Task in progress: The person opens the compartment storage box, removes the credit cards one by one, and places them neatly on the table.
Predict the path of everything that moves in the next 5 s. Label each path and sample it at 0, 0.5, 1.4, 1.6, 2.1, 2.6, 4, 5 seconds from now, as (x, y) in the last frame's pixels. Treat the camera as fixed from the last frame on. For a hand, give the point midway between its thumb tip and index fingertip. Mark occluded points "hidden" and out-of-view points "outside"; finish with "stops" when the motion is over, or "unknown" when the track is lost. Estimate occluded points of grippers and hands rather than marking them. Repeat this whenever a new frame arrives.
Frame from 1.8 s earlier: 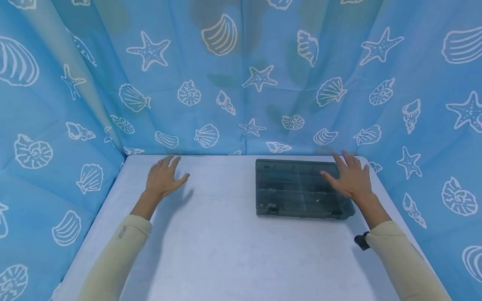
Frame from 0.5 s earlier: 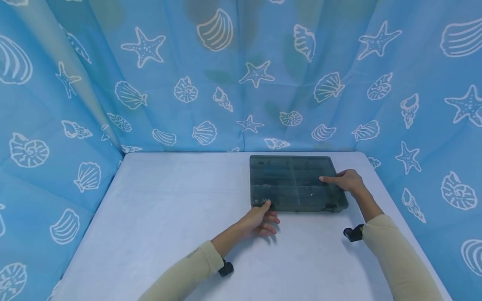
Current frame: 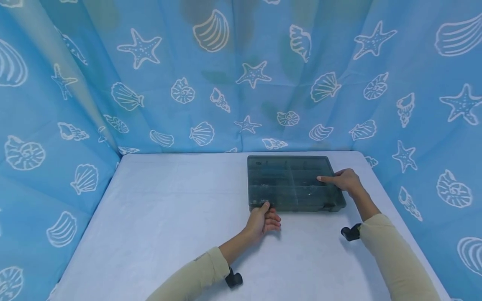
left hand: (275, 204) (276, 206) (276, 207) (276, 208) (274, 209) (277, 211) (337, 204) (335, 210)

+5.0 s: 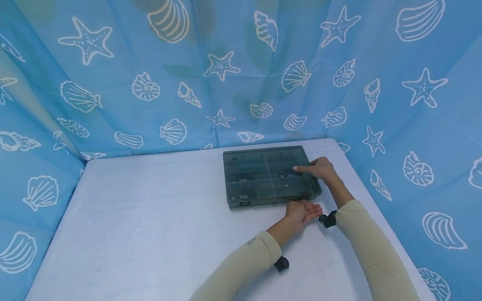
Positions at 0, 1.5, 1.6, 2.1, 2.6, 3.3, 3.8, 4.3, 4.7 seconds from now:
left hand: (311, 199) (307, 200) (307, 200) (307, 200) (306, 200) (302, 202) (240, 172) (228, 174) (226, 167)

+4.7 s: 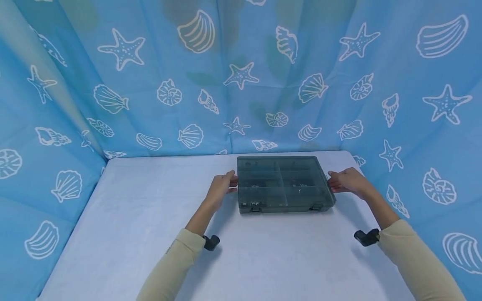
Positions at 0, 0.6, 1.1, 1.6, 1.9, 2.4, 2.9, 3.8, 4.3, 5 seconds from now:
translucent gray compartment storage box: (283, 183) (284, 177) (281, 169) stops
black VIP card: hidden (255, 186) (255, 186) (255, 186) (255, 186) (255, 186) (255, 186) (255, 186) (259, 184) (267, 182)
left hand: (240, 172) (239, 146) (237, 130) (235, 128) (234, 149) (241, 173) (238, 168) (256, 167) (259, 164) (260, 176)
right hand: (328, 174) (341, 135) (331, 123) (326, 122) (325, 146) (325, 169) (322, 175) stops

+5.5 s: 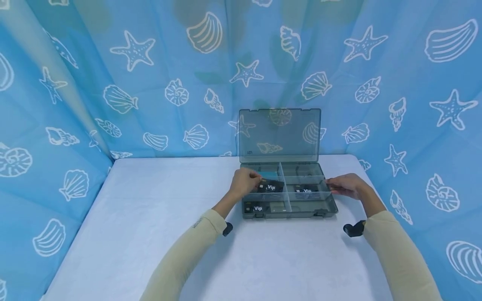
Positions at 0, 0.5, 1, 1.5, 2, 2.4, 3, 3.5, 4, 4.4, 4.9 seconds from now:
black VIP card: (270, 186) (232, 167) (212, 172) (212, 175) stops
left hand: (264, 177) (226, 160) (208, 166) (209, 168) (212, 172) (213, 170) (253, 157) (260, 156) (259, 158) (269, 166) (269, 164)

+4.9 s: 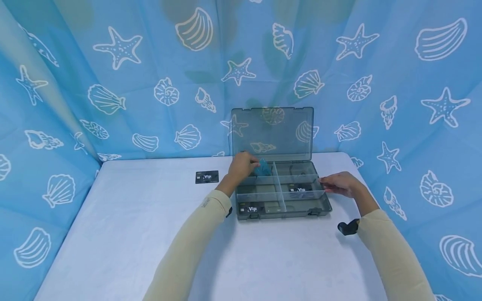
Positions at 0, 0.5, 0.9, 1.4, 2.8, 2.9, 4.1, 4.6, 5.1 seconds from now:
teal VIP card: (263, 168) (255, 164) (250, 165) (234, 169) (205, 191) stops
left hand: (263, 164) (252, 160) (245, 161) (227, 163) (202, 187) (202, 186) (204, 178) (245, 183) (258, 182)

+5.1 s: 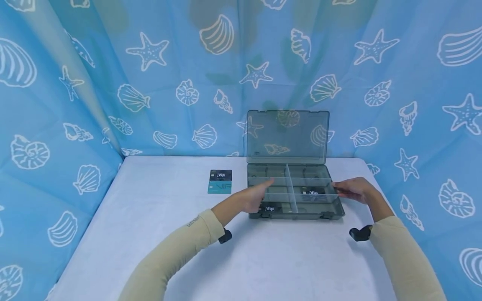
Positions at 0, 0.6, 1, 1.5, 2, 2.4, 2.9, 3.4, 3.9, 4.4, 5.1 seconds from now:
black VIP card: (269, 207) (276, 206) (280, 205) (287, 204) (281, 196) (235, 189) (221, 199) stops

